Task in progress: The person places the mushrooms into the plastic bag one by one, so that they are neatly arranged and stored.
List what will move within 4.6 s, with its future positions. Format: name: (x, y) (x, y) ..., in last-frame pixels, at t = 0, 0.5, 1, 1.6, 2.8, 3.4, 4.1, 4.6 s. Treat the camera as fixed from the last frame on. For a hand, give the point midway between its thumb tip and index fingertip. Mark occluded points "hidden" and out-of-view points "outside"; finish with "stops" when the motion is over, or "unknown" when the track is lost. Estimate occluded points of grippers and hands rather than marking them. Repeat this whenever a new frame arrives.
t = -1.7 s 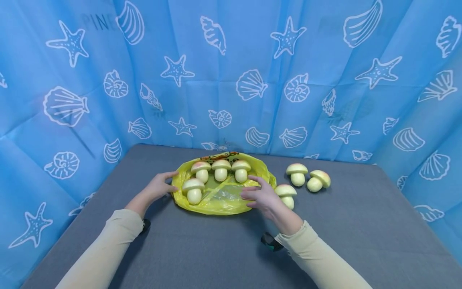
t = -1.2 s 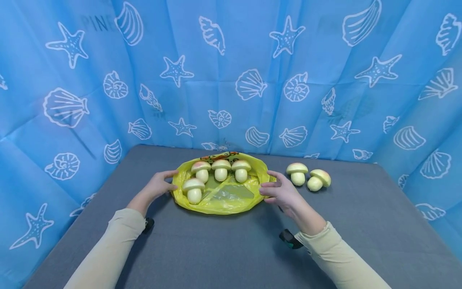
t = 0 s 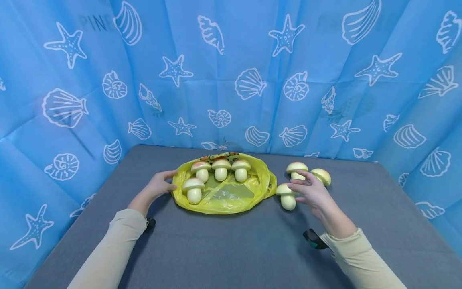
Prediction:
cream toy mushroom: (287, 196) (287, 196) (287, 196) (287, 196) (285, 196) (286, 195) (280, 189) (272, 188)
right hand: (298, 177) (303, 178) (300, 185) (296, 187) (291, 189) (293, 190) (288, 184) (278, 182)

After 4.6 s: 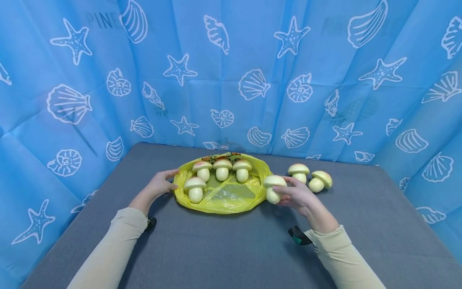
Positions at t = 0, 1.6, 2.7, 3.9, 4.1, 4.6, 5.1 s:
cream toy mushroom: (274, 189) (247, 186) (227, 188) (218, 189) stops
right hand: (280, 183) (253, 181) (233, 183) (226, 184) stops

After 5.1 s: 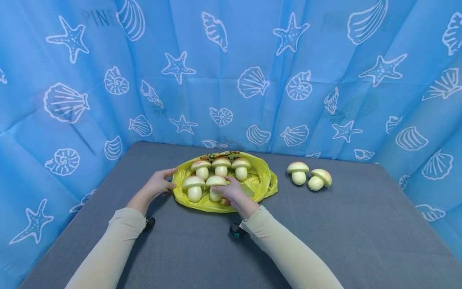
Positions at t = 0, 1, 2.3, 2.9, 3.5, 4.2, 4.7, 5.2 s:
right hand: (223, 182) (244, 178) (279, 177) (291, 175) (306, 174) (321, 174) (329, 173) (335, 172)

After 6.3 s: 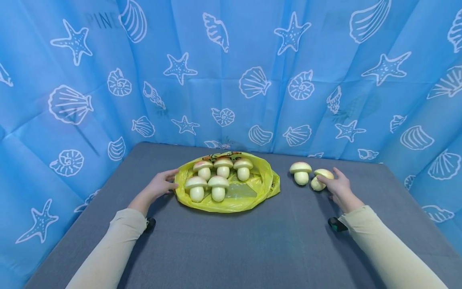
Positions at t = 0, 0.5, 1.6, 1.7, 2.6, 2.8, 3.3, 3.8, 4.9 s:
cream toy mushroom: (321, 179) (321, 179) (323, 183) (323, 183) (317, 183) (314, 183) (304, 184) (295, 184) (266, 183)
right hand: (333, 173) (331, 174) (332, 178) (332, 178) (326, 177) (323, 176) (313, 177) (303, 177) (273, 175)

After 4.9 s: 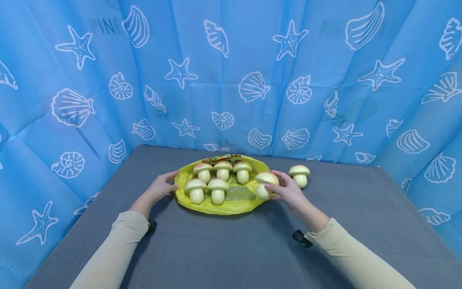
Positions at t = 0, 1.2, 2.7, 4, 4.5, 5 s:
cream toy mushroom: (266, 185) (242, 192) stops
right hand: (272, 178) (248, 186) (257, 184) (304, 166) (306, 169) (307, 171)

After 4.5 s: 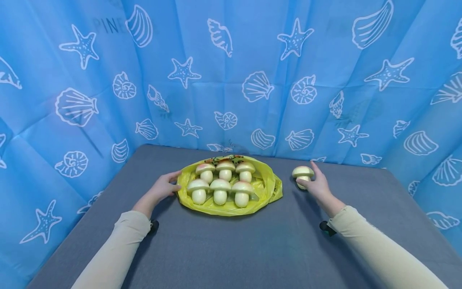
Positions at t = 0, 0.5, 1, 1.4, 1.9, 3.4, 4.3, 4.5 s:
cream toy mushroom: (302, 177) (302, 177) (303, 177) (304, 179) (303, 180) (270, 178) (261, 185) (260, 185)
right hand: (310, 170) (311, 173) (311, 173) (312, 176) (311, 177) (275, 174) (266, 179) (266, 180)

